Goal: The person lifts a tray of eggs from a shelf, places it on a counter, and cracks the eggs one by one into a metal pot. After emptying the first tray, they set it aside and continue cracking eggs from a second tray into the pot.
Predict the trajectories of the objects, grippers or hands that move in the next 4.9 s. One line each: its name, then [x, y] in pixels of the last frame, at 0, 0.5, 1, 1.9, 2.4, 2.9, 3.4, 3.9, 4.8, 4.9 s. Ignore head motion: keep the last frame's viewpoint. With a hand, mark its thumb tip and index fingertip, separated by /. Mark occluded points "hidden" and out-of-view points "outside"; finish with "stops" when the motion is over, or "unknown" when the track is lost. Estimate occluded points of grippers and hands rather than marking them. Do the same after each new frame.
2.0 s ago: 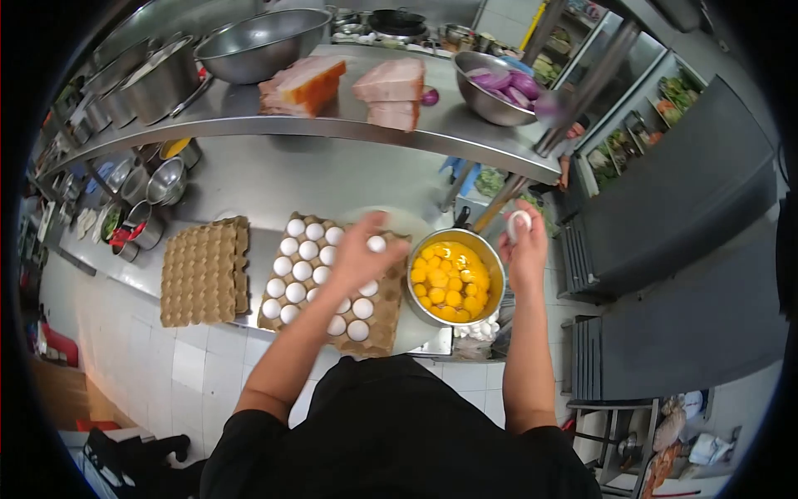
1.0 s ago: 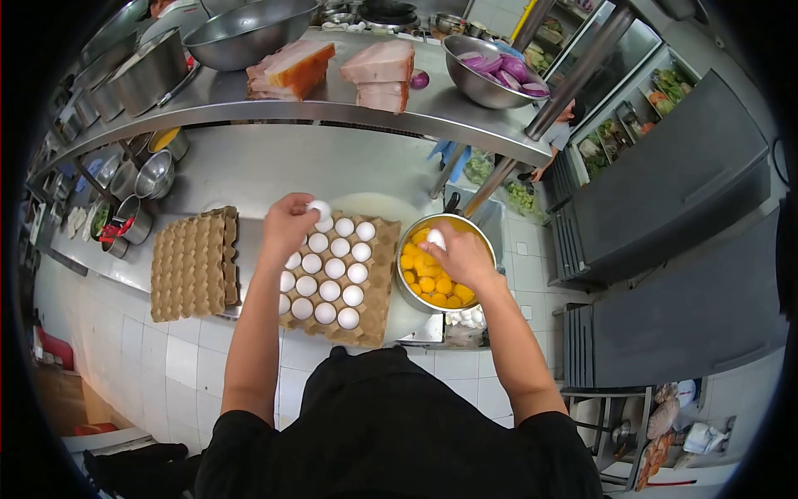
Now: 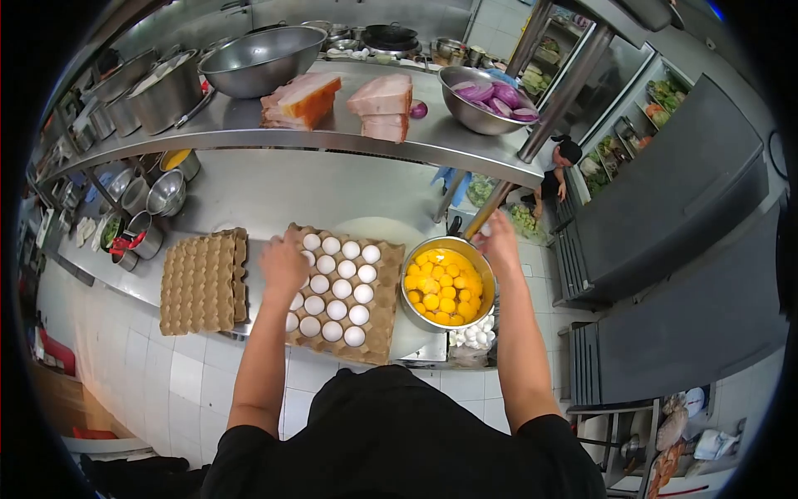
white egg: [486, 228] [457, 258] [527, 246] hidden hidden hidden hidden hidden hidden hidden
white egg: hidden [286, 246] [391, 270] [502, 237] [445, 261] [445, 248] [469, 235] hidden hidden hidden
white egg: [281, 273] [281, 273] [281, 273] [283, 272] [290, 252] [378, 264] [405, 264] [427, 282] [475, 254] [460, 257]
left hand: [304, 255]/[293, 237] [292, 248]/[282, 239] [382, 271]/[384, 259] [285, 280]/[275, 266] [293, 257]/[282, 245] [374, 267]/[371, 253] [399, 266]/[398, 254] [422, 284]/[422, 274] [277, 299]/[269, 289] [271, 293]/[263, 285]
right hand: [500, 216]/[501, 207] [443, 259]/[449, 255] [504, 251]/[525, 232] [502, 231]/[501, 219] [430, 263]/[442, 256] [431, 255]/[449, 234] [448, 244]/[465, 215] [474, 278]/[489, 247] [465, 253]/[465, 244] [446, 256]/[451, 250]

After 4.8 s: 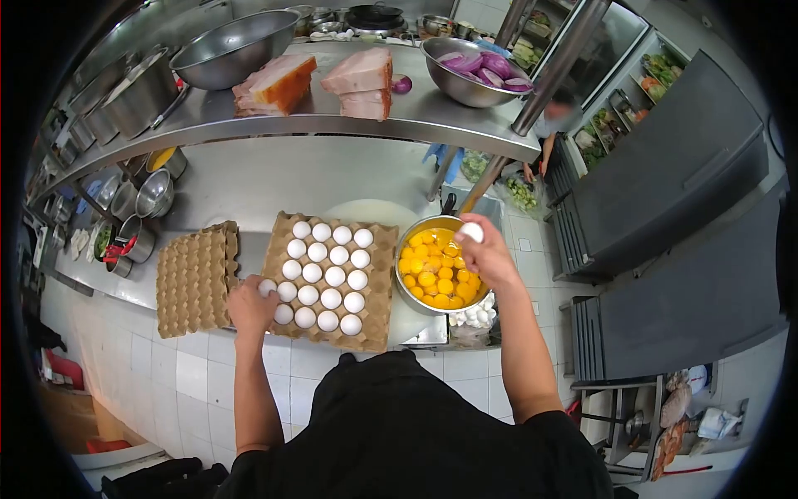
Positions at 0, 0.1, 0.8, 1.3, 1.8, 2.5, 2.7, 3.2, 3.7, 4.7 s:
white egg: [267, 288] [262, 284] [382, 279] [517, 195] [465, 233] [431, 240] [463, 221] hidden hidden hidden
white egg: [264, 310] [264, 310] [264, 310] [263, 306] [261, 303] [354, 294] [371, 298] [407, 308] [489, 200] [448, 226]
white egg: [302, 230] [302, 230] [302, 230] [302, 230] [302, 230] [302, 230] [302, 230] [302, 230] [302, 228] [382, 240]
left hand: [270, 292]/[261, 283] [263, 287]/[255, 279] [374, 280]/[376, 268] [298, 280]/[285, 261] [265, 306]/[256, 301] [350, 295]/[347, 283] [364, 297]/[365, 287] [401, 297]/[400, 280] [306, 232]/[300, 217] [380, 240]/[376, 231]
right hand: [460, 232]/[460, 223] [440, 237]/[446, 230] [494, 244]/[515, 216] [505, 192]/[511, 181] [450, 238]/[452, 226] [418, 249]/[432, 235] [444, 225]/[463, 197] [406, 318]/[402, 277] [492, 192]/[488, 183] [430, 233]/[448, 209]

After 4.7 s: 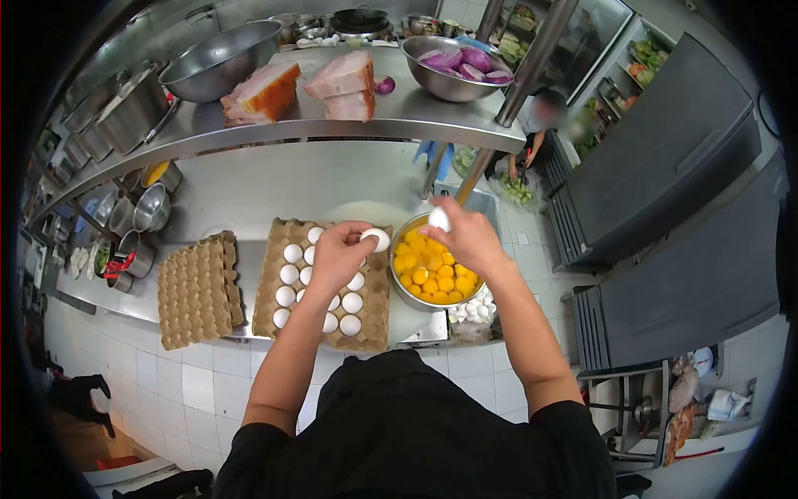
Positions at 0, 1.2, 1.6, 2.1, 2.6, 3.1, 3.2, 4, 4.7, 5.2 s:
white egg: [375, 240] [478, 197] [446, 234] [534, 213] hidden hidden hidden hidden hidden hidden
white egg: [293, 253] [293, 251] [291, 244] [357, 247] [386, 253] [451, 239] [507, 195] [432, 238] hidden hidden
white egg: [289, 274] [289, 274] [289, 274] [289, 274] [289, 274] [289, 274] [289, 274] [297, 254] [424, 280] [484, 191]
left hand: [373, 239]/[369, 230] [297, 255]/[284, 246] [297, 247]/[286, 239] [355, 246]/[352, 238] [384, 253]/[382, 243] [415, 264]/[406, 242] [377, 257]/[355, 230] [302, 257]/[291, 248] [420, 277]/[411, 258] [288, 304]/[274, 287]
right hand: [422, 229]/[438, 204] [483, 189]/[478, 183] [432, 236]/[433, 228] [508, 209]/[525, 193] [500, 299]/[507, 284] [444, 250]/[448, 217] [499, 192]/[506, 175] [425, 240]/[432, 226] [445, 284]/[447, 245] [487, 185]/[482, 180]

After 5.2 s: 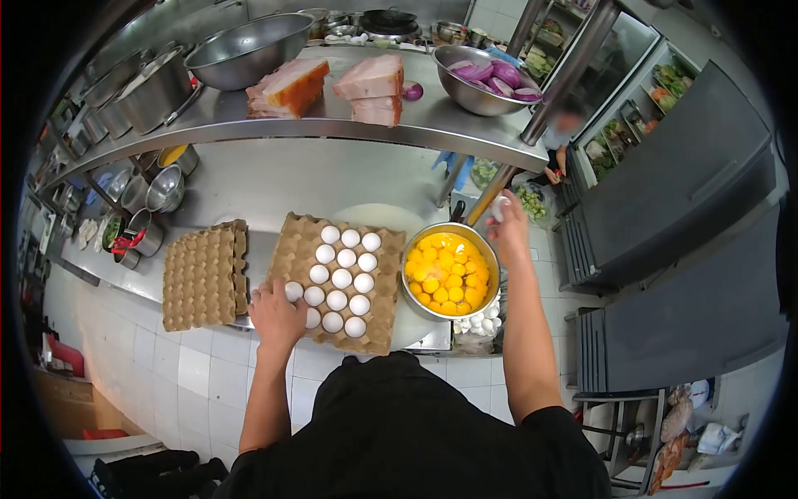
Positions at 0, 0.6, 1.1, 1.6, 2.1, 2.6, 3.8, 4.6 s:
white egg: [501, 206] [447, 250] [447, 245] [551, 226] hidden hidden hidden hidden
white egg: [293, 292] [293, 291] [312, 280] [381, 291] [483, 233] [497, 229] hidden hidden
white egg: [288, 313] [288, 313] [288, 313] [288, 313] [288, 313] [290, 314] [413, 307] [460, 253]
left hand: [295, 300]/[283, 282] [296, 298]/[288, 291] [313, 287]/[302, 272] [375, 294]/[375, 282] [401, 296]/[396, 276] [295, 322]/[280, 309] [402, 317]/[401, 297] [303, 327]/[308, 309]
right hand: [505, 200]/[500, 194] [433, 256]/[445, 242] [436, 252]/[443, 238] [530, 222]/[551, 206] [471, 240]/[473, 218] [504, 217]/[495, 211] [410, 321]/[402, 292] [446, 255]/[449, 237]

